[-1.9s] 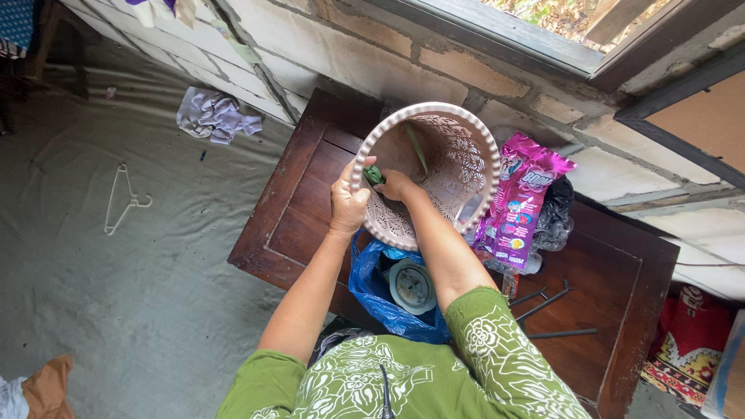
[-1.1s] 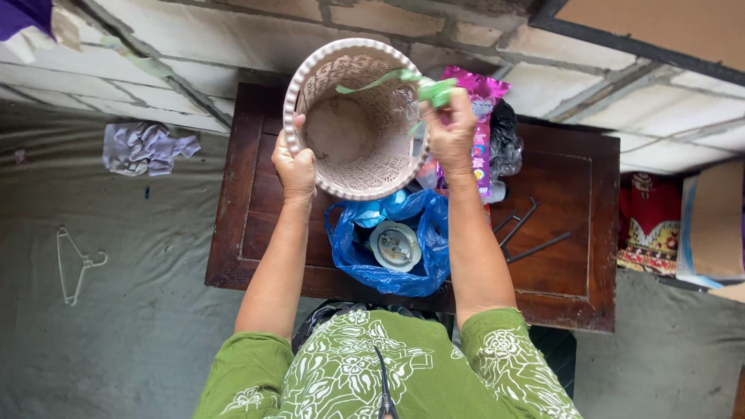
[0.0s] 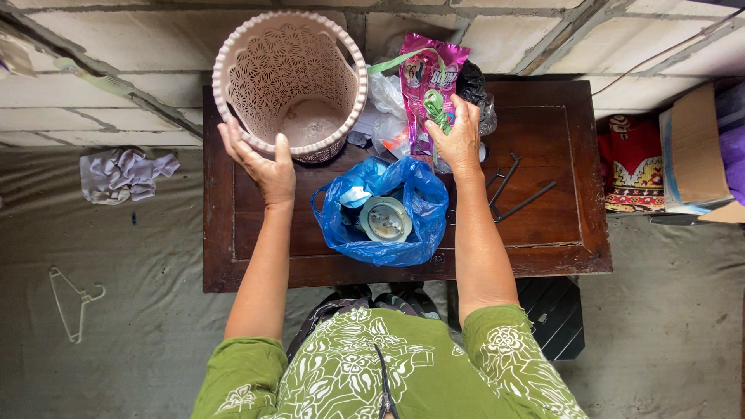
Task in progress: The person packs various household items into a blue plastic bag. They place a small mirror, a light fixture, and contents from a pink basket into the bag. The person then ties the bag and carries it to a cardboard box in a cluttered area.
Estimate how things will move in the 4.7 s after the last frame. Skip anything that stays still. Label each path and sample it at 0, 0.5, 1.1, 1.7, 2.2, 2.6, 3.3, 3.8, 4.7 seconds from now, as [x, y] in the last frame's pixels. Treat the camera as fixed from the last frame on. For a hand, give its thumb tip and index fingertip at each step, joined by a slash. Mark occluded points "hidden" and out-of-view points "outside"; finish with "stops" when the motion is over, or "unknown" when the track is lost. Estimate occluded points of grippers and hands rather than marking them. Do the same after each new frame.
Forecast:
blue plastic bag: [382, 213] [382, 213] [389, 221] [379, 219] [379, 230] [377, 226] [378, 208] [368, 210] [369, 213]
left hand: [281, 137]/[228, 119] [372, 203]/[347, 177] [306, 214]/[310, 222] [291, 199]/[274, 199] [327, 222]/[319, 205] [310, 238]/[257, 199] [338, 214]/[339, 205] [342, 210]/[336, 205] [329, 205]/[325, 193]
right hand: [427, 125]/[454, 95] [408, 194]/[440, 170] [443, 171]/[447, 162] [449, 166]/[454, 152] [439, 190]/[441, 184] [441, 211]/[459, 184] [406, 204]/[437, 182] [391, 179]/[400, 166] [417, 175]/[408, 165]

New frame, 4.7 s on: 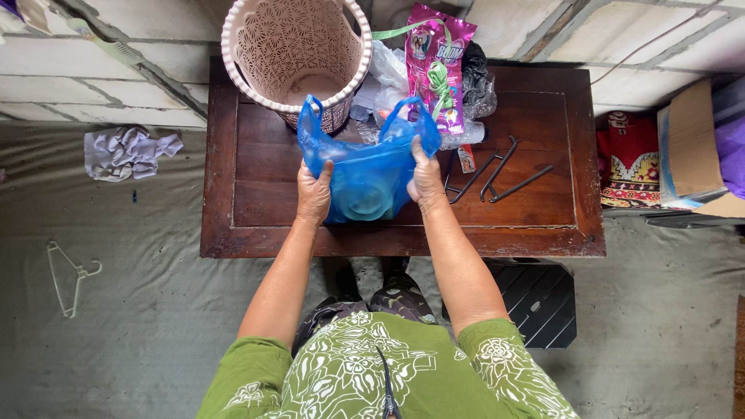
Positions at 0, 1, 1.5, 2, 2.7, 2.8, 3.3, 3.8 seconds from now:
left hand: [329, 161]/[327, 150] [334, 140]/[346, 148] [353, 139]/[359, 137] [359, 158]/[350, 136] [353, 148]/[350, 139] [354, 148]/[351, 140] [336, 138]/[345, 142] [351, 145]/[351, 146]
right hand: [417, 137]/[409, 131] [389, 128]/[390, 122] [380, 133]/[403, 101] [376, 108]/[374, 114] [375, 166]/[370, 153] [380, 161]/[373, 149] [373, 161]/[375, 142] [374, 154]/[376, 139]

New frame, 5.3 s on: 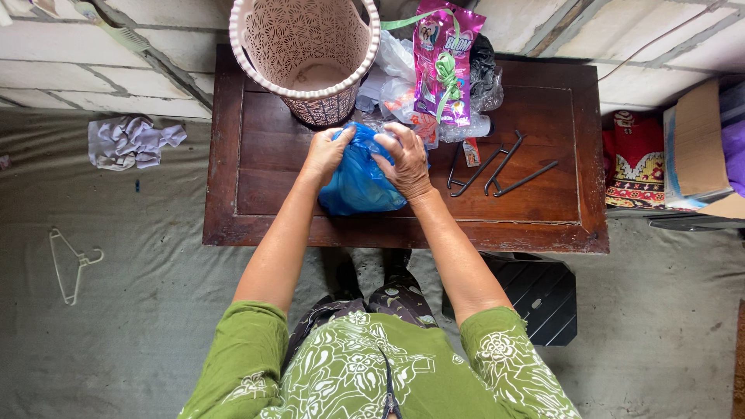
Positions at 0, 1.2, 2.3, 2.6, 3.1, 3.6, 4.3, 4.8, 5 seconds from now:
blue plastic bag: [361, 172] [367, 171] [373, 168] [373, 169] [370, 172] [366, 164] [361, 163] [366, 183] [370, 185]
left hand: [353, 127]/[359, 136] [298, 148]/[289, 146] [334, 141]/[342, 145] [334, 137]/[342, 145] [326, 148]/[325, 144] [351, 154]/[349, 148] [352, 151]/[348, 154] [355, 168]/[351, 171] [354, 168]/[351, 172]
right hand: [373, 156]/[377, 136] [447, 141]/[447, 141] [431, 142]/[417, 149] [432, 120]/[418, 133] [419, 138]/[415, 134] [372, 161]/[382, 141] [369, 153]/[379, 147] [399, 171]/[395, 169] [426, 175]/[419, 158]

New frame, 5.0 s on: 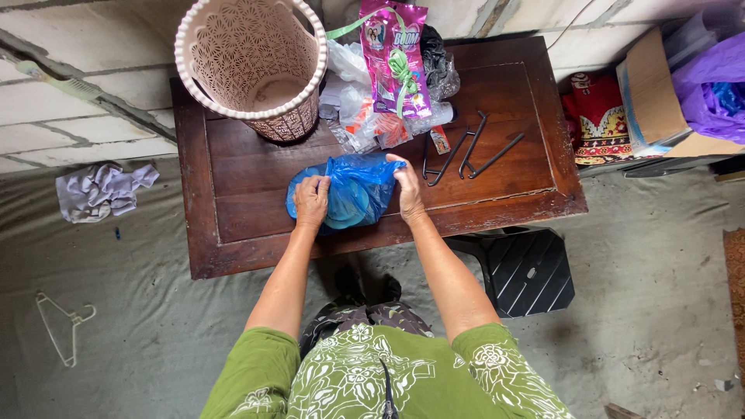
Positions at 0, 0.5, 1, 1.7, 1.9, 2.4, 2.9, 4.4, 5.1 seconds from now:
blue plastic bag: [346, 192] [346, 193] [345, 192] [364, 202] [381, 210] [456, 267] [559, 398] outside outside
left hand: [328, 179]/[326, 183] [329, 180]/[326, 183] [330, 179]/[327, 182] [344, 169]/[345, 179] [364, 175]/[365, 183] [454, 225]/[447, 231] [576, 351]/[563, 355] outside outside
right hand: [398, 172]/[389, 157] [385, 170]/[406, 141] [363, 181]/[369, 173] [381, 190]/[385, 194] [400, 198]/[404, 203] [484, 268]/[479, 273] [598, 413]/[589, 414] outside outside

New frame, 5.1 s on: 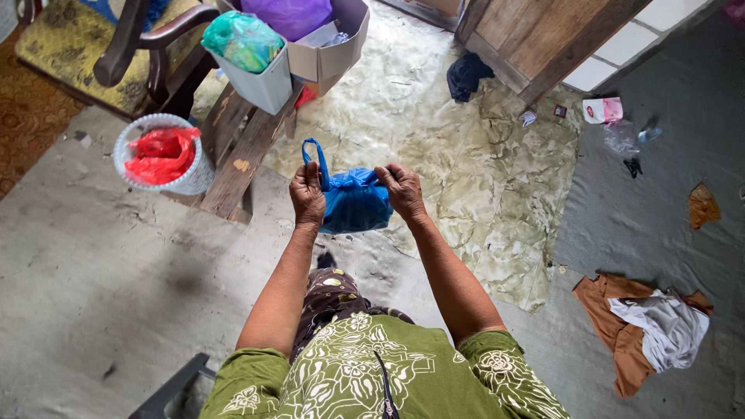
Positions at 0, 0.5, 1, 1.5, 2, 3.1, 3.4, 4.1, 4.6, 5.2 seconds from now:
blue plastic bag: [354, 201] [369, 103] [377, 25] outside outside outside outside outside outside outside
left hand: [313, 162]/[323, 172] [335, 58]/[352, 79] outside outside outside outside outside outside outside outside
right hand: [377, 169]/[377, 176] [394, 73]/[392, 83] outside/[401, 12] outside outside outside outside outside outside outside

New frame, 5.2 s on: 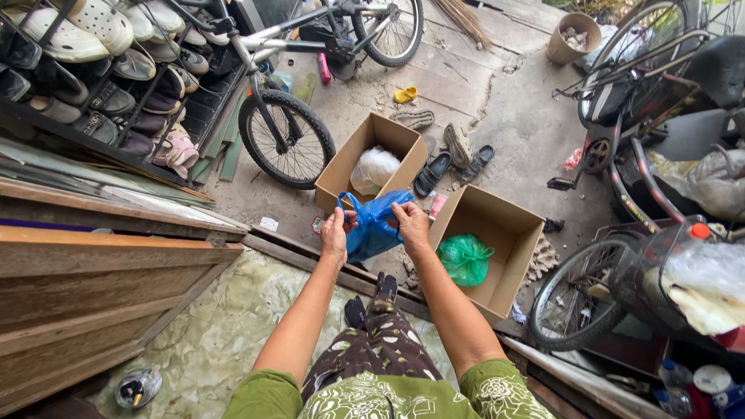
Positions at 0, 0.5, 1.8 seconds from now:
blue plastic bag: [372, 226] [365, 176] [361, 219]
left hand: [337, 208]/[353, 214] [327, 167]/[341, 165] [315, 237]/[335, 229]
right hand: [394, 203]/[393, 211] [383, 156]/[381, 154] [387, 230]/[385, 225]

